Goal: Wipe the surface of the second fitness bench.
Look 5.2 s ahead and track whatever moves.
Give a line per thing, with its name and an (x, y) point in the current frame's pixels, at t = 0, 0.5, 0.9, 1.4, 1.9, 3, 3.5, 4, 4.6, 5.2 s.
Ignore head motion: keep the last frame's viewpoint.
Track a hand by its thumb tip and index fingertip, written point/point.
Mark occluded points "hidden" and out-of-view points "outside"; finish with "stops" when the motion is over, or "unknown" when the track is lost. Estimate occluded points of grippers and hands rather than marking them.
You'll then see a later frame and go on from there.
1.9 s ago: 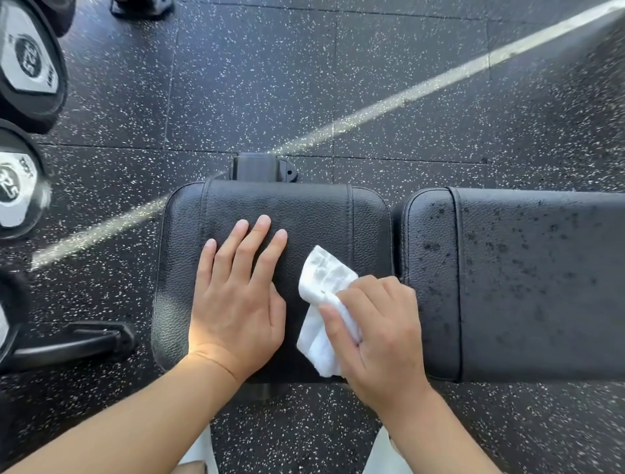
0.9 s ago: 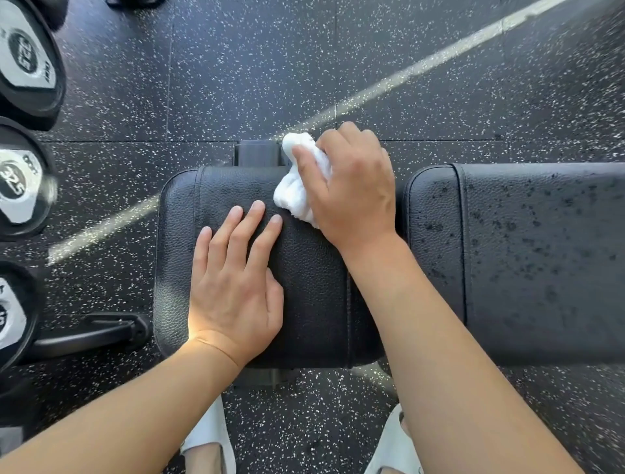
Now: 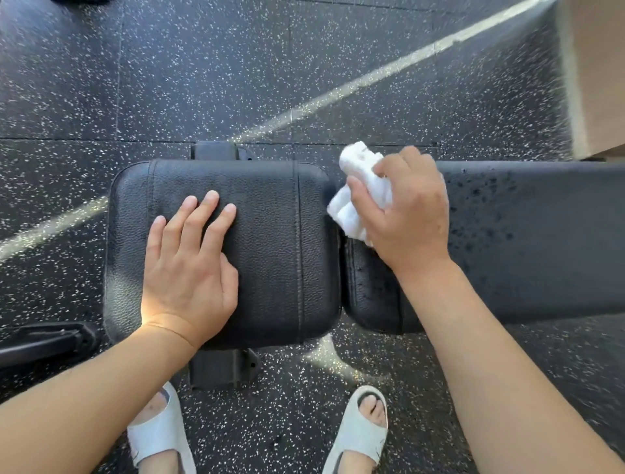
white cleaning cloth: (359, 190) (349, 241) (340, 212) (417, 198) (393, 197) (343, 159) (367, 215) (428, 220) (502, 242) (370, 262)
left hand: (220, 256)/(222, 206) (220, 255)/(222, 206) (223, 258)/(222, 210) (323, 216)/(319, 183) (330, 216)/(317, 184) stops
right hand: (361, 175)/(381, 186) (351, 238)/(369, 244) (345, 209)/(362, 213) (425, 190)/(442, 198) (397, 197)/(413, 197) (349, 150)/(363, 157) (368, 220)/(385, 220) (428, 223)/(443, 224) (506, 243)/(512, 245) (373, 268)/(387, 265)

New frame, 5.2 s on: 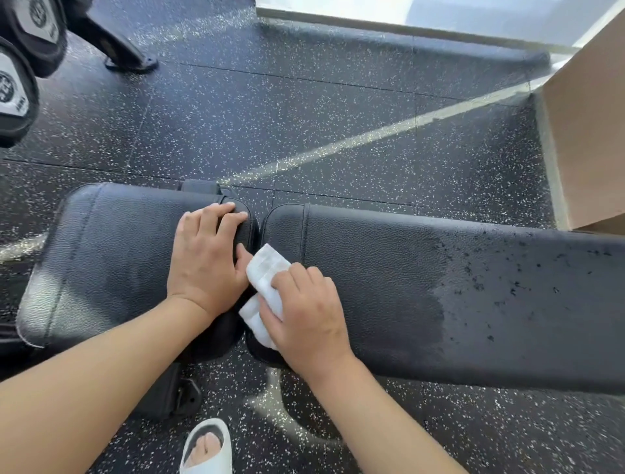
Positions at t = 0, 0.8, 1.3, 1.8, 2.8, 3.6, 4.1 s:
white cleaning cloth: (265, 289) (282, 312) (378, 257) (366, 292) (448, 225) (486, 286) (489, 329)
left hand: (238, 248)/(237, 218) (240, 246)/(237, 216) (240, 246)/(238, 217) (242, 246)/(238, 217) (241, 245)/(237, 217) (334, 280)/(352, 251) (416, 251)/(411, 225)
right hand: (265, 295)/(282, 295) (285, 317)/(298, 315) (378, 257)/(391, 260) (373, 295)/(384, 295) (452, 221)/(463, 224) (494, 288)/(503, 292) (494, 328)/(503, 336)

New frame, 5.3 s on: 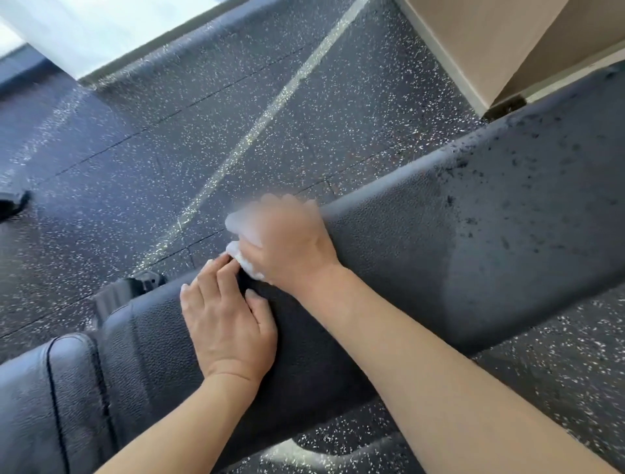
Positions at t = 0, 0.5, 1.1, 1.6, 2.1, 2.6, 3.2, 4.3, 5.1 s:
white cleaning cloth: (244, 238) (308, 201) (384, 167) (225, 247) (272, 225) (82, 343) (203, 390) (428, 135) (496, 188)
left hand: (249, 293)/(234, 268) (251, 296)/(241, 262) (253, 295)/(239, 262) (250, 297)/(235, 268) (199, 367)/(201, 324) (55, 465)/(72, 425) (165, 427)/(178, 417) (383, 233)/(377, 201) (380, 233)/(374, 202)
right hand: (241, 240)/(259, 230) (297, 187)/(333, 194) (373, 151)/(399, 168) (219, 231)/(242, 239) (247, 224)/(283, 224) (76, 332)/(98, 329) (199, 389)/(226, 389) (440, 119)/(448, 127) (498, 184)/(520, 193)

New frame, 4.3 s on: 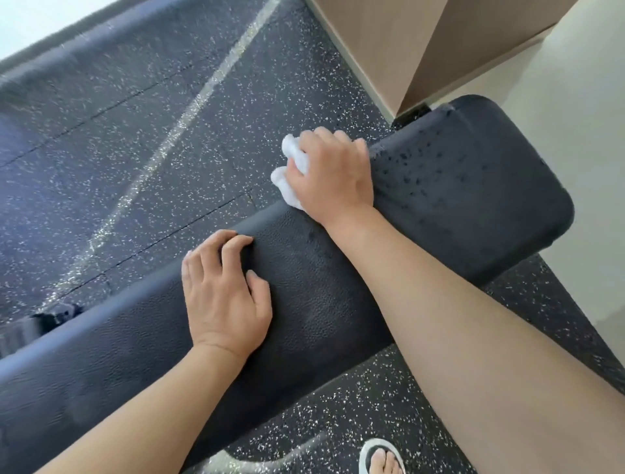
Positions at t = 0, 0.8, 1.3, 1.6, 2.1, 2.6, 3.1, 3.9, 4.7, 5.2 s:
white cleaning cloth: (290, 172) (347, 224) (227, 241) (158, 303) (394, 208) (430, 195) (394, 257) (443, 159) (382, 117) (438, 129)
left hand: (250, 272)/(244, 240) (246, 273)/(242, 242) (208, 311)/(207, 266) (159, 373)/(154, 330) (357, 287)/(359, 244) (365, 282)/(364, 237) (360, 279)/(355, 242) (356, 280)/(352, 240) stops
right hand: (299, 157)/(308, 163) (348, 221)/(367, 228) (228, 245)/(247, 244) (159, 312)/(186, 294) (400, 207)/(413, 203) (435, 191)/(450, 193) (402, 261)/(415, 255) (447, 157)/(460, 157) (392, 106)/(398, 100) (443, 124)/(454, 127)

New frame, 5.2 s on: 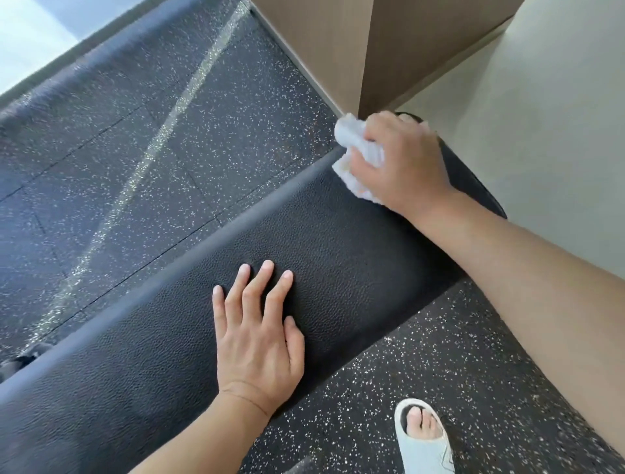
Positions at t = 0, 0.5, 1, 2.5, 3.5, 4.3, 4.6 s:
white cleaning cloth: (355, 155) (267, 184) (389, 217) (358, 118) (446, 146) (420, 98) (479, 177)
left hand: (287, 319)/(282, 275) (286, 318)/(282, 274) (287, 318)/(282, 277) (379, 200)/(359, 168) (374, 204)/(353, 171) (377, 202)/(355, 169) (380, 199)/(358, 168)
right hand: (357, 151)/(372, 151) (268, 170)/(281, 169) (390, 216)/(409, 221) (363, 108)/(367, 102) (443, 128)/(448, 146) (409, 98)/(428, 99) (490, 168)/(488, 183)

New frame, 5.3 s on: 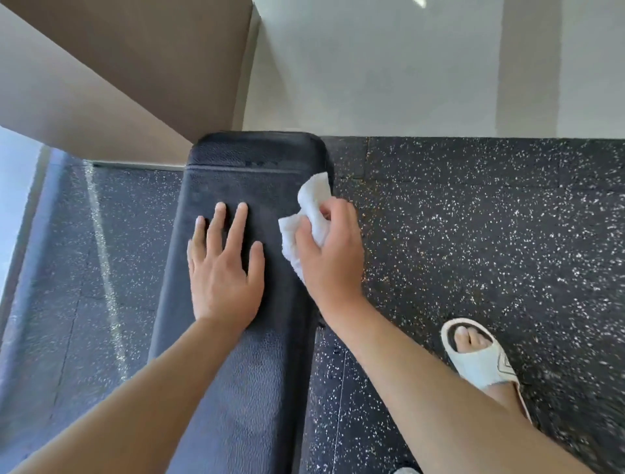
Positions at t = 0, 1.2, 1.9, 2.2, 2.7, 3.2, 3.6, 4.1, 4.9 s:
white cleaning cloth: (303, 221) (322, 213) (322, 220) (317, 132) (312, 304) (323, 208) (304, 433) (306, 250) (313, 247)
left hand: (254, 242)/(239, 207) (248, 253)/(235, 214) (249, 257)/(233, 217) (249, 257)/(233, 218) (249, 252)/(236, 214) stops
right hand: (308, 224)/(317, 218) (330, 193)/(330, 204) (326, 209)/(328, 216) (327, 119)/(329, 129) (316, 292)/(318, 294) (334, 204)/(334, 211) (305, 417)/(304, 421) (310, 255)/(320, 251) (322, 239)/(326, 238)

